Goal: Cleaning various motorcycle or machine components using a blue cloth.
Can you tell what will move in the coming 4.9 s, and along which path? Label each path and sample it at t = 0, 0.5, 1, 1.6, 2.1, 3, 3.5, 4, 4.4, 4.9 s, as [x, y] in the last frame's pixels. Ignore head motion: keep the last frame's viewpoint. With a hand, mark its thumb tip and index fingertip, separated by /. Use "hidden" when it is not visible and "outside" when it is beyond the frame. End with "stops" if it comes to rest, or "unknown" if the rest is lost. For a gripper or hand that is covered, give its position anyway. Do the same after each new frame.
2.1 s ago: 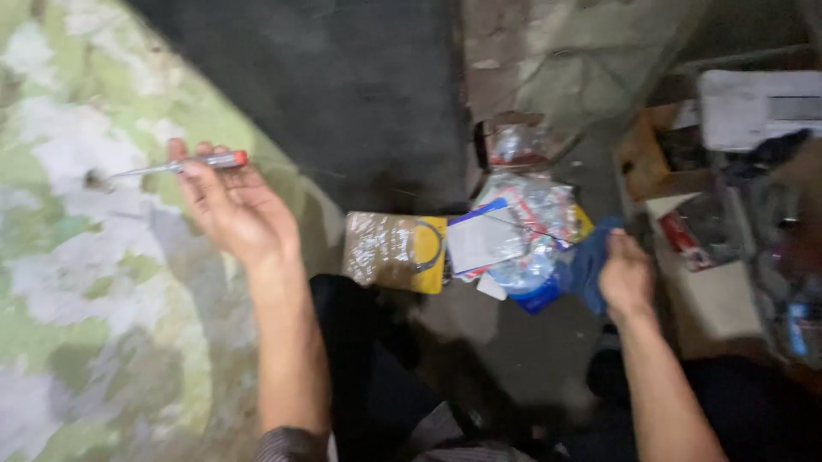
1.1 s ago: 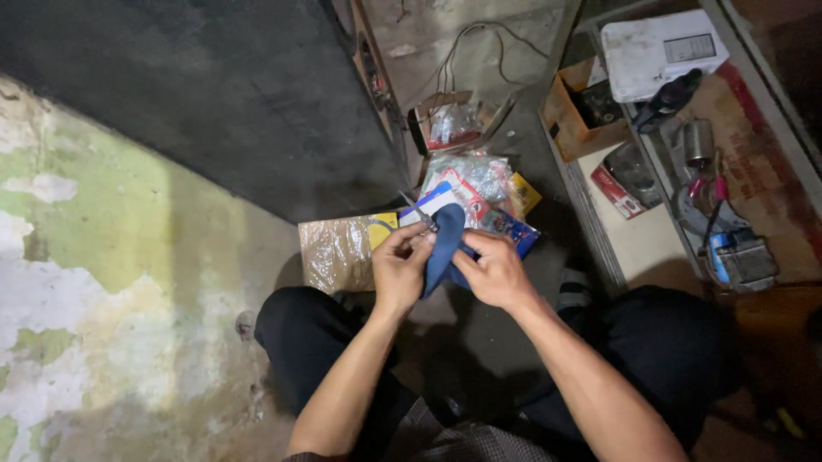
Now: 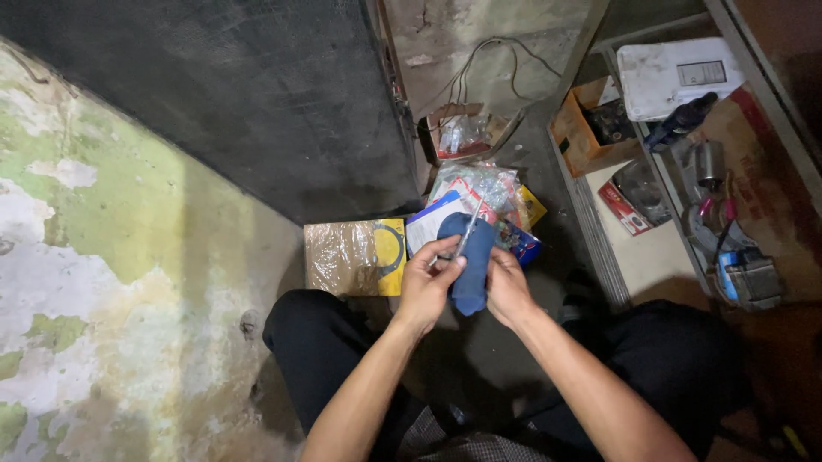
clear tester screwdriver with red cap: [465, 236] [474, 243] [469, 254] [464, 268] [461, 275] [408, 245] [377, 228] [425, 246] [464, 288] [481, 292]
blue cloth: [470, 262] [465, 262] [484, 246] [481, 247] [521, 235] [458, 275] [463, 288] [444, 300] [493, 278] [493, 285]
left hand: [464, 261]/[461, 243] [458, 267]/[462, 261] [460, 274]/[461, 263] [452, 286]/[456, 276] [452, 290]/[459, 286] [433, 254]/[437, 263] [362, 227]/[366, 226] [419, 247]/[417, 240] [449, 275]/[458, 266] [463, 284]/[467, 273]
right hand: [477, 254]/[464, 250] [477, 259]/[465, 254] [501, 241]/[493, 243] [490, 249]/[479, 243] [535, 227]/[524, 219] [455, 281]/[457, 254] [462, 287]/[462, 270] [454, 309]/[451, 290] [503, 287]/[496, 263] [494, 289]/[491, 269]

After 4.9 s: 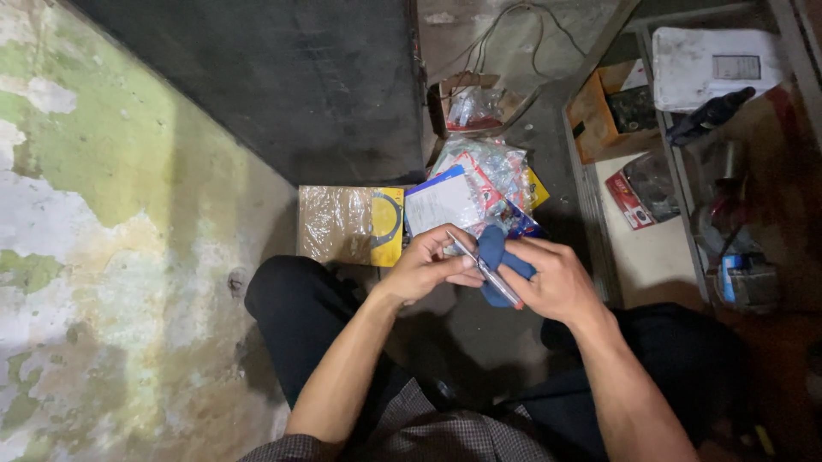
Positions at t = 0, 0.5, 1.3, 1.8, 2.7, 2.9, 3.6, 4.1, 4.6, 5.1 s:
clear tester screwdriver with red cap: [485, 269] [482, 258] [428, 212] [478, 286] [421, 205] [454, 233] [475, 275] [426, 210] [469, 281] [447, 209]
blue cloth: [500, 264] [496, 276] [526, 291] [544, 242] [489, 282] [527, 245] [502, 239] [465, 280] [492, 250] [454, 278]
left hand: [468, 261]/[472, 250] [459, 251]/[457, 240] [427, 217]/[425, 206] [463, 270]/[468, 261] [421, 213]/[420, 203] [438, 235]/[440, 225] [454, 259]/[459, 251] [424, 217]/[425, 207] [452, 267]/[461, 260] [428, 216]/[430, 210]
right hand: [501, 268]/[499, 247] [494, 273]/[494, 254] [524, 282]/[506, 272] [558, 220]/[540, 213] [492, 282]/[494, 264] [528, 245]/[532, 237] [504, 234]/[507, 221] [468, 281]/[473, 261] [494, 246]/[498, 234] [457, 271]/[450, 264]

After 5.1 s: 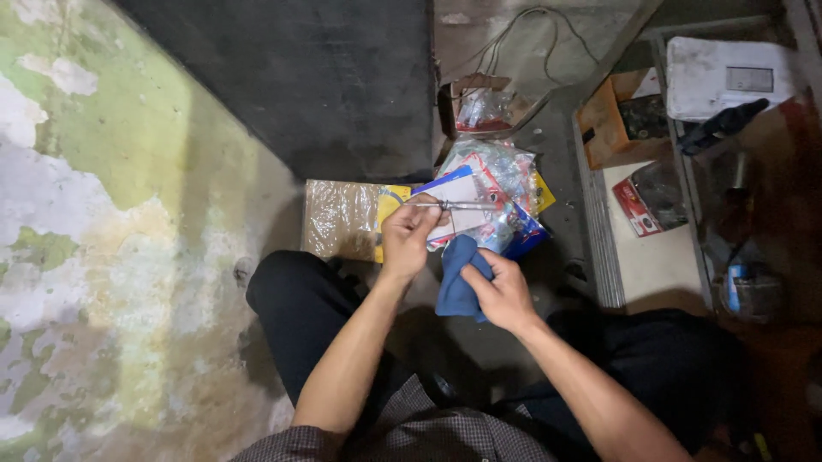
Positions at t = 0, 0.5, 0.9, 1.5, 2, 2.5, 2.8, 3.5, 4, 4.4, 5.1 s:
clear tester screwdriver with red cap: [456, 205] [459, 229] [450, 209] [468, 258] [453, 247] [447, 220] [461, 250] [447, 211] [464, 244] [462, 254] [467, 248]
blue cloth: [460, 275] [510, 250] [466, 278] [515, 238] [485, 261] [470, 273] [507, 249] [472, 269] [512, 251] [549, 227] [471, 285]
left hand: [436, 212]/[438, 206] [440, 224]/[443, 215] [430, 215]/[431, 207] [450, 245]/[455, 236] [444, 242]/[446, 234] [438, 220]/[434, 213] [451, 243]/[450, 236] [437, 222]/[430, 216] [458, 247]/[456, 234] [448, 238]/[449, 230] [450, 232]/[452, 226]
right hand: [463, 268]/[457, 260] [512, 246]/[515, 239] [470, 274]/[471, 259] [513, 239]/[521, 220] [487, 263]/[494, 245] [470, 273]/[478, 254] [503, 248]/[512, 229] [485, 244]/[472, 238] [527, 220]/[501, 221] [570, 209]/[559, 199] [473, 281]/[465, 217]

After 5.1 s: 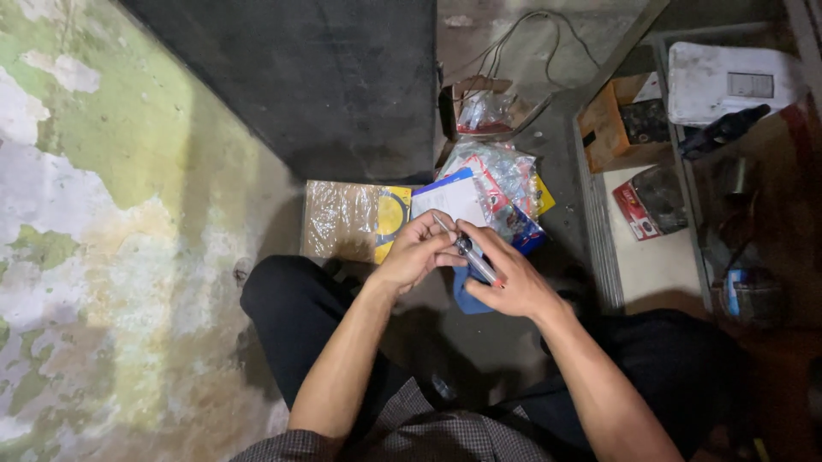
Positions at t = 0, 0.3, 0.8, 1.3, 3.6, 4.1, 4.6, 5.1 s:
clear tester screwdriver with red cap: [467, 250] [467, 243] [469, 230] [460, 234] hidden hidden hidden hidden
blue cloth: [471, 287] [471, 280] [478, 284] [509, 281] hidden hidden hidden [565, 233]
left hand: [451, 234]/[453, 228] [448, 231]/[450, 225] [454, 231]/[451, 221] [456, 238]/[449, 216] outside outside outside [786, 113]/[773, 98]
right hand: [473, 283]/[466, 219] [471, 270]/[466, 229] [478, 269]/[461, 251] [526, 252]/[474, 245] unknown

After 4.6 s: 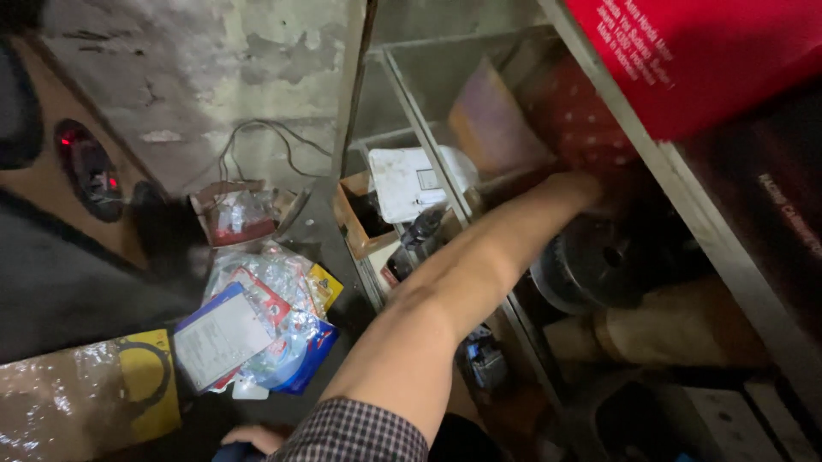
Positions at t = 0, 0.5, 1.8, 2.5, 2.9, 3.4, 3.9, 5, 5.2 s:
blue cloth: hidden [329, 379] [302, 323] [400, 299] [431, 306] [437, 309] [393, 316] outside outside
white square electrical socket: hidden hidden [270, 378] [270, 378] [270, 378] [260, 385] [250, 391] outside outside
left hand: [640, 145]/[648, 136] [453, 243]/[441, 227] outside/[224, 461] [215, 435]/[205, 439] [240, 405]/[233, 399] [258, 390]/[215, 382] [263, 409]/[232, 389] outside outside

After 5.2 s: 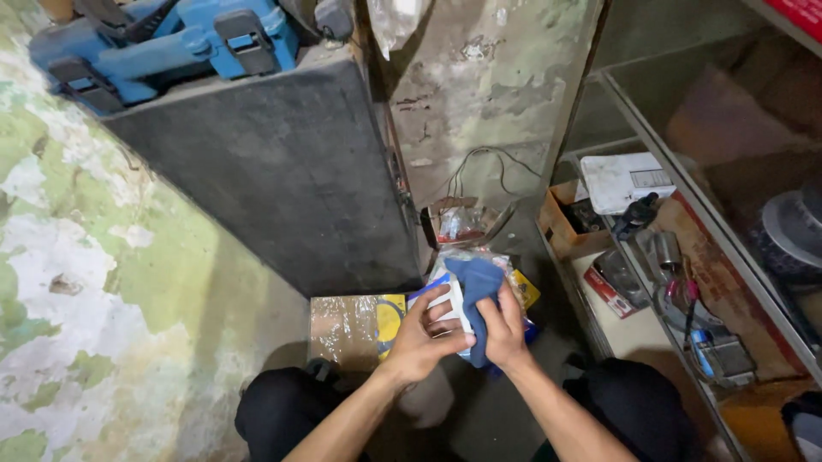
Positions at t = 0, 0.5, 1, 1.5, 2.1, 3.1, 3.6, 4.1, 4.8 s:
blue cloth: [477, 298] [472, 305] [483, 296] [491, 285] [475, 299] [491, 305] [471, 315] [476, 318] [452, 319]
white square electrical socket: [459, 308] [452, 315] [460, 300] [466, 281] [447, 306] [445, 326] [447, 325] [404, 307] [416, 316]
left hand: [468, 342]/[450, 289] [457, 328]/[459, 303] [458, 311]/[457, 294] [458, 305]/[444, 275] [450, 341]/[430, 279] [444, 348]/[432, 284] [439, 358]/[436, 287] [369, 300]/[409, 268] [392, 288]/[433, 286]
right hand: [482, 295]/[477, 270] [474, 295]/[471, 279] [485, 291]/[485, 278] [506, 280]/[495, 264] [477, 288]/[472, 275] [507, 274]/[493, 263] [480, 308]/[467, 299] [491, 309]/[473, 300] [457, 331]/[452, 301]

